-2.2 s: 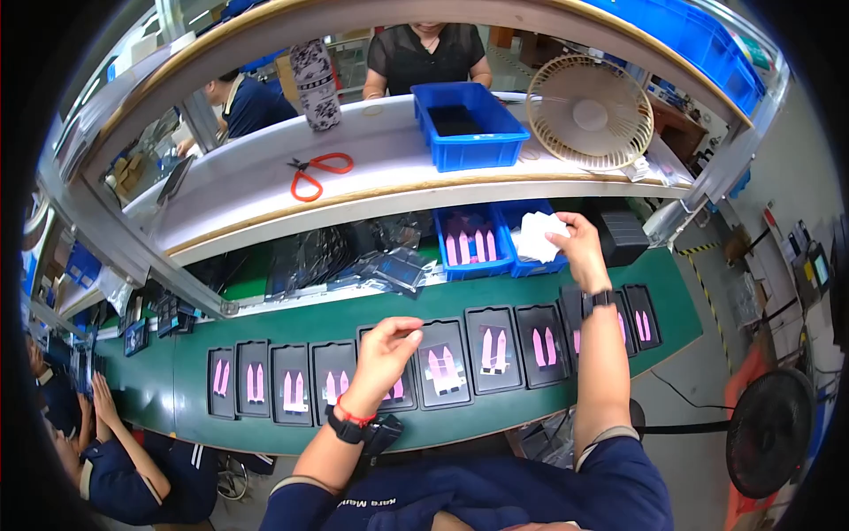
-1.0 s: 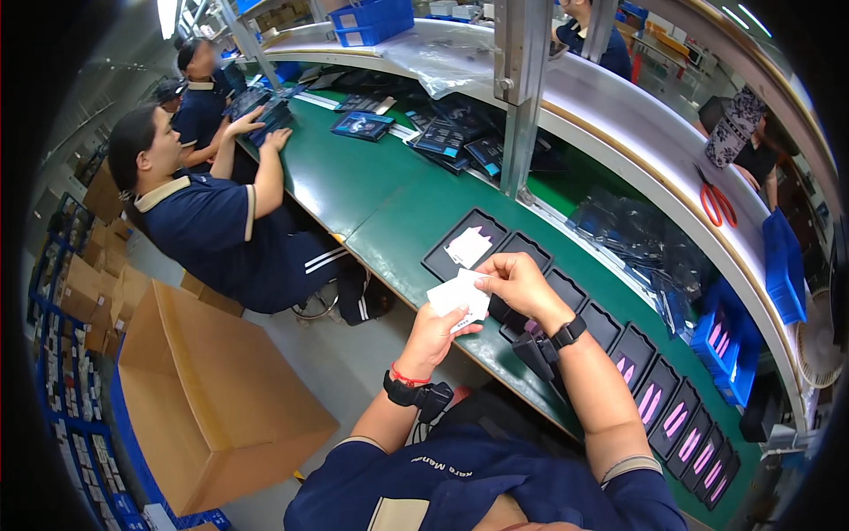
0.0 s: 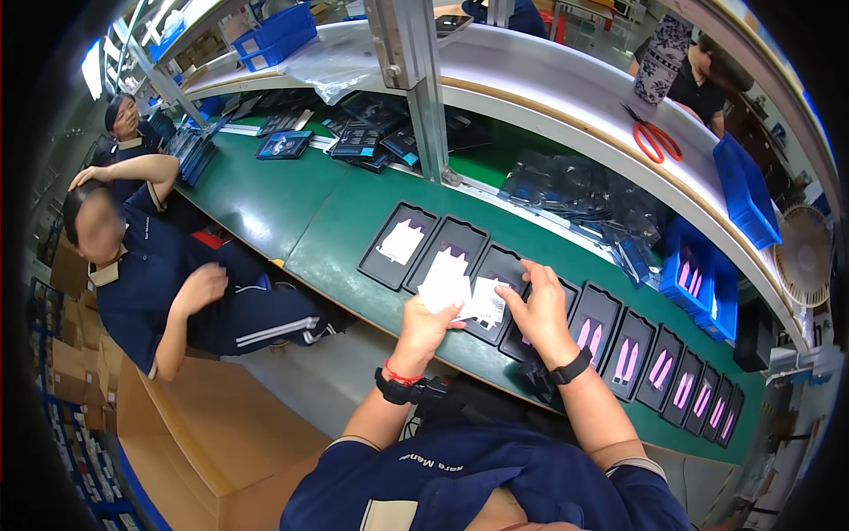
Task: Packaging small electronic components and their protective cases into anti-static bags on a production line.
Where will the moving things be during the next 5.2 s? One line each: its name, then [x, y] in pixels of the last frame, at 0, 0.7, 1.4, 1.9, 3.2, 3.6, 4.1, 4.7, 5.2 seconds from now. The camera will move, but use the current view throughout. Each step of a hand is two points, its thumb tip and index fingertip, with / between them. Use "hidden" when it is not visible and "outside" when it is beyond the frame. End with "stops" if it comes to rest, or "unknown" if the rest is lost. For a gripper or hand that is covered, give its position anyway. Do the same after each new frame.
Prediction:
stack of white cards: [443, 287] [496, 307] [532, 308] [582, 334] [666, 367] [674, 368] [687, 374] [683, 374] [711, 298]
white card: hidden [532, 328] [502, 325] [481, 322] stops
white card: hidden hidden [581, 333] hidden [531, 318] stops
white card: hidden hidden hidden hidden [658, 380] [687, 397] [686, 401] [674, 401] [674, 401]
left hand: [461, 302]/[461, 288] [511, 322]/[512, 310] [542, 317]/[548, 306] [588, 339]/[591, 329] [671, 380]/[673, 370] [678, 378]/[679, 375] [685, 381]/[687, 381] [685, 387]/[685, 382] [711, 306]/[716, 286]
right hand: [502, 291]/[522, 272] [537, 323]/[545, 329] [593, 332]/[600, 316] [614, 351]/[610, 359] [680, 380]/[683, 383] [707, 401]/[702, 399] [705, 398]/[706, 398] [717, 402]/[726, 402] [733, 428]/[733, 429]

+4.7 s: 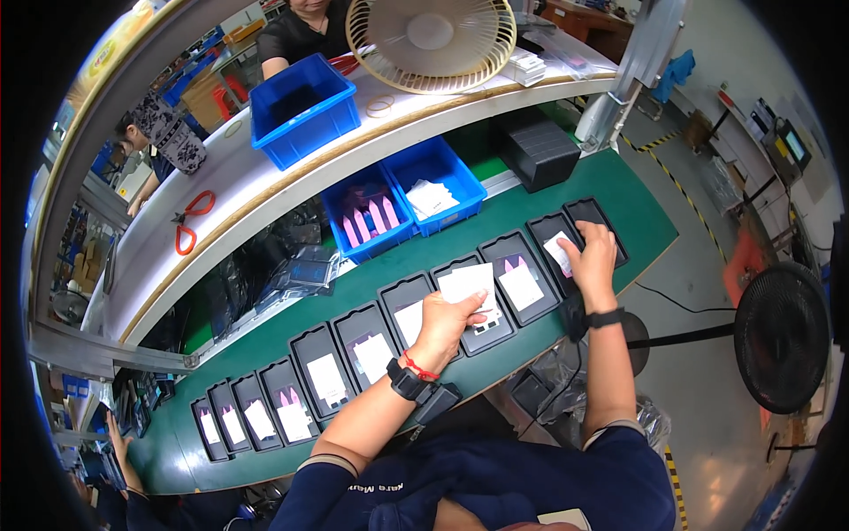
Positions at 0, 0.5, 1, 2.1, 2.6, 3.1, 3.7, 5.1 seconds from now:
stack of white cards: [467, 287] [423, 193] hidden hidden hidden hidden hidden hidden
white card: hidden [620, 231] [599, 248] hidden hidden [564, 267] stops
black tray with pink tools: [409, 312] [409, 312] [409, 312] [409, 312] [409, 312] [409, 312] [409, 312] [360, 313]
silver anti-static bag: hidden hidden hidden [201, 343] [186, 435] [190, 437] [183, 449] [183, 449]
silver anti-static bag: hidden hidden hidden hidden [219, 330] [191, 424] [181, 433] [181, 433]
left hand: [482, 294]/[482, 287] [431, 198]/[417, 176] [423, 239]/[413, 215] [204, 362]/[205, 346] [219, 454]/[198, 436] [217, 453]/[203, 440] [252, 322]/[238, 279] [252, 328]/[240, 292]
right hand: [560, 244]/[571, 231] [624, 223]/[626, 224] [602, 241]/[610, 227] [336, 266]/[311, 263] [286, 297]/[274, 295] [224, 448]/[227, 441] [322, 291]/[295, 248] [359, 363]/[349, 318]

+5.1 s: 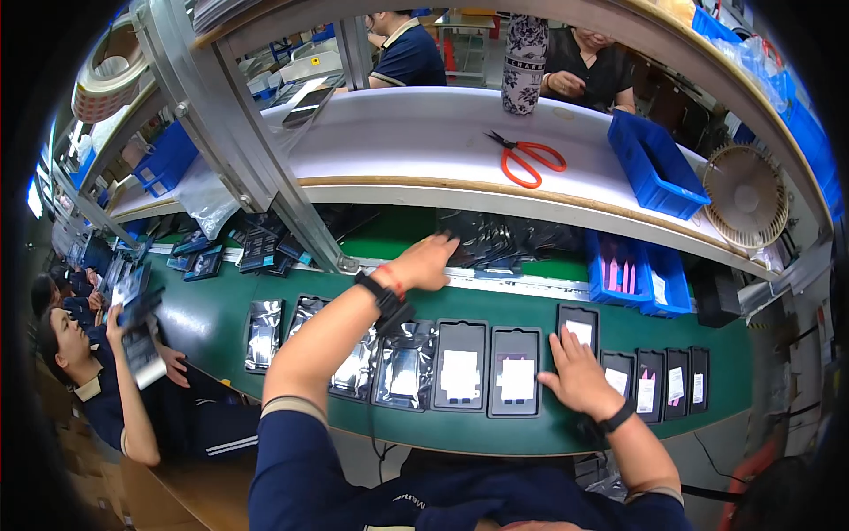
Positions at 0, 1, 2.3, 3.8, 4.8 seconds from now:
black tray with pink tools: [577, 339] [573, 366] [573, 366] hidden hidden
black tray with pink tools: [649, 385] [649, 385] [649, 385] hidden [561, 376]
black tray with pink tools: [699, 380] [699, 380] [699, 380] hidden [653, 363]
silver anti-static bag: hidden [461, 352] [342, 341] stops
silver anti-static bag: hidden [461, 231] [503, 357] [399, 349] [399, 349]
silver anti-static bag: hidden hidden [586, 318] [451, 351] [438, 363]
left hand: [443, 280]/[453, 240] [495, 422]/[474, 366] [517, 424]/[520, 375] [475, 417]/[479, 369] [502, 389]/[518, 357]
right hand: [541, 377]/[555, 335] [472, 250]/[456, 242] [580, 353]/[574, 325] unknown

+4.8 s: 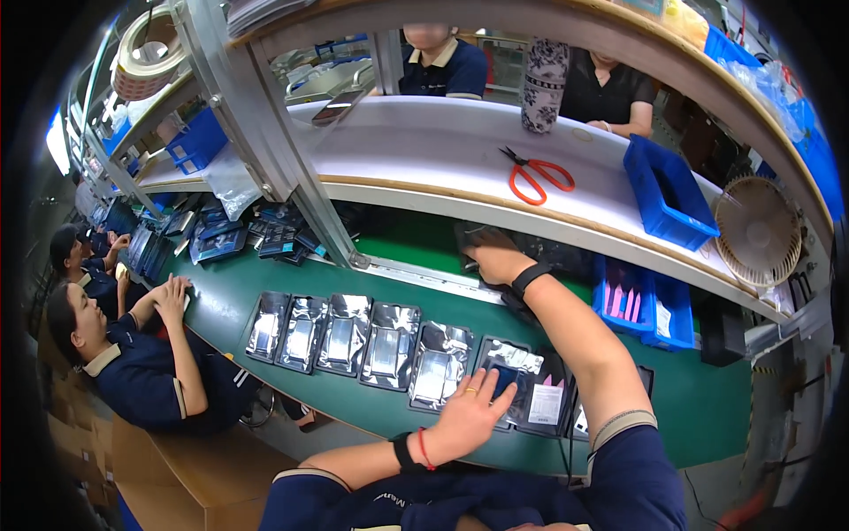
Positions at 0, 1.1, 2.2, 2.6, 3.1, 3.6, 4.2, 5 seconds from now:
silver anti-static bag: [390, 345] [390, 345] [390, 345] [390, 345] [363, 340] hidden hidden [281, 318]
silver anti-static bag: [505, 376] [504, 382] [504, 382] [504, 382] [451, 392] [358, 343] [347, 342] [347, 342]
silver anti-static bag: [480, 239] [561, 377] [551, 391] [545, 371] [506, 390] [400, 351] [391, 350] [391, 350]
silver anti-static bag: hidden [606, 399] [602, 397] [602, 397] [560, 396] [453, 365] [447, 362] [447, 362]
silver anti-static bag: hidden hidden [516, 283] [646, 394] [605, 385] [504, 359] stops
large stack of black trays: [723, 337] [723, 337] [723, 337] [723, 337] [723, 337] [723, 337] [714, 335] [717, 361]
left hand: [487, 401]/[506, 372] [542, 439]/[555, 391] [533, 430]/[549, 390] [527, 428]/[541, 390] [377, 357]/[329, 331] [264, 309]/[242, 296] [575, 441]/[597, 409] [697, 372]/[692, 374]
right hand: [486, 268]/[466, 251] [605, 428]/[609, 417] [536, 316]/[522, 298] [608, 435]/[635, 398] [573, 444]/[601, 393] [475, 403]/[504, 355] [719, 332]/[729, 326] [715, 374]/[720, 364]

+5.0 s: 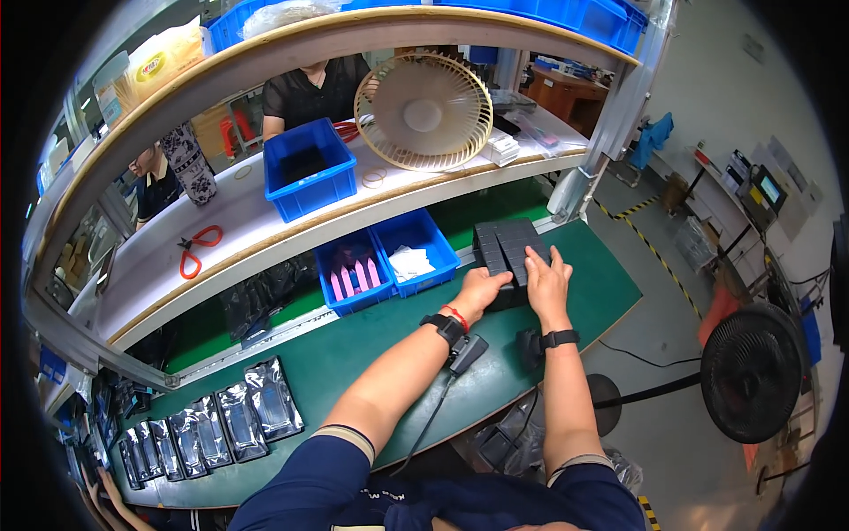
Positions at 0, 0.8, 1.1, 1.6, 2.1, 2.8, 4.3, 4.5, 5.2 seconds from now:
small stack of black trays: [490, 252] [357, 349] [360, 399] [399, 381] [448, 368] [494, 357] [505, 331] [473, 346] hidden
empty black tray: hidden hidden hidden hidden hidden hidden [395, 357] [360, 363] [328, 380]
empty black tray: hidden hidden hidden hidden hidden hidden [460, 362] [426, 372] [373, 370]
left hand: [510, 276]/[508, 280] [365, 383]/[363, 385] [356, 393]/[353, 406] [399, 363]/[389, 378] [435, 353]/[423, 372] [499, 339]/[489, 357] [464, 407]/[468, 374] [428, 423]/[433, 387] [498, 299]/[490, 293]
right hand: [533, 263]/[534, 250] [368, 379]/[382, 381] [361, 379]/[380, 387] [408, 355]/[417, 368] [460, 342]/[463, 354] [519, 331]/[515, 342] [515, 354]/[528, 331] [476, 367]/[491, 341] [538, 249]/[549, 233]

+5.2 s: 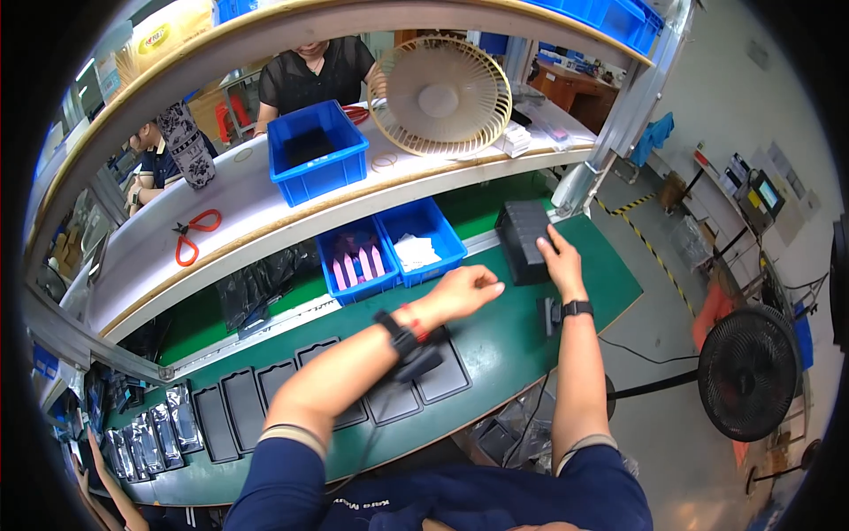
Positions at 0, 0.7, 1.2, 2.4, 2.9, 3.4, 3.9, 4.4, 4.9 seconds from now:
small stack of black trays: hidden [485, 261] [460, 324] [472, 345] [460, 347] [435, 331] [530, 310] hidden hidden
empty black tray: [442, 372] [442, 372] [442, 372] [442, 372] [442, 372] [442, 372] [442, 372] [442, 372] [391, 353]
empty black tray: hidden hidden hidden [504, 359] [504, 359] [504, 359] [504, 359] [468, 353] [429, 364]
empty black tray: hidden hidden hidden hidden [518, 322] [518, 322] [518, 322] [518, 322] [484, 338]
empty black tray: hidden hidden hidden hidden hidden [589, 300] [558, 297] [558, 297] [531, 312]
empty black tray: hidden hidden hidden hidden hidden hidden hidden [588, 293] [570, 296]
left hand: [502, 293]/[494, 287] [491, 299]/[480, 285] [467, 327]/[459, 320] [471, 330]/[464, 338] [471, 327]/[467, 336] [428, 306]/[427, 314] [505, 361]/[504, 340] [472, 415]/[477, 377] [453, 417]/[459, 378]
right hand: [541, 243]/[553, 227] [528, 234]/[543, 222] [484, 323]/[484, 330] [495, 323]/[499, 333] [524, 315]/[526, 316] [606, 278]/[597, 282] [559, 322]/[563, 299] [594, 302]/[606, 281] [575, 307]/[586, 284]

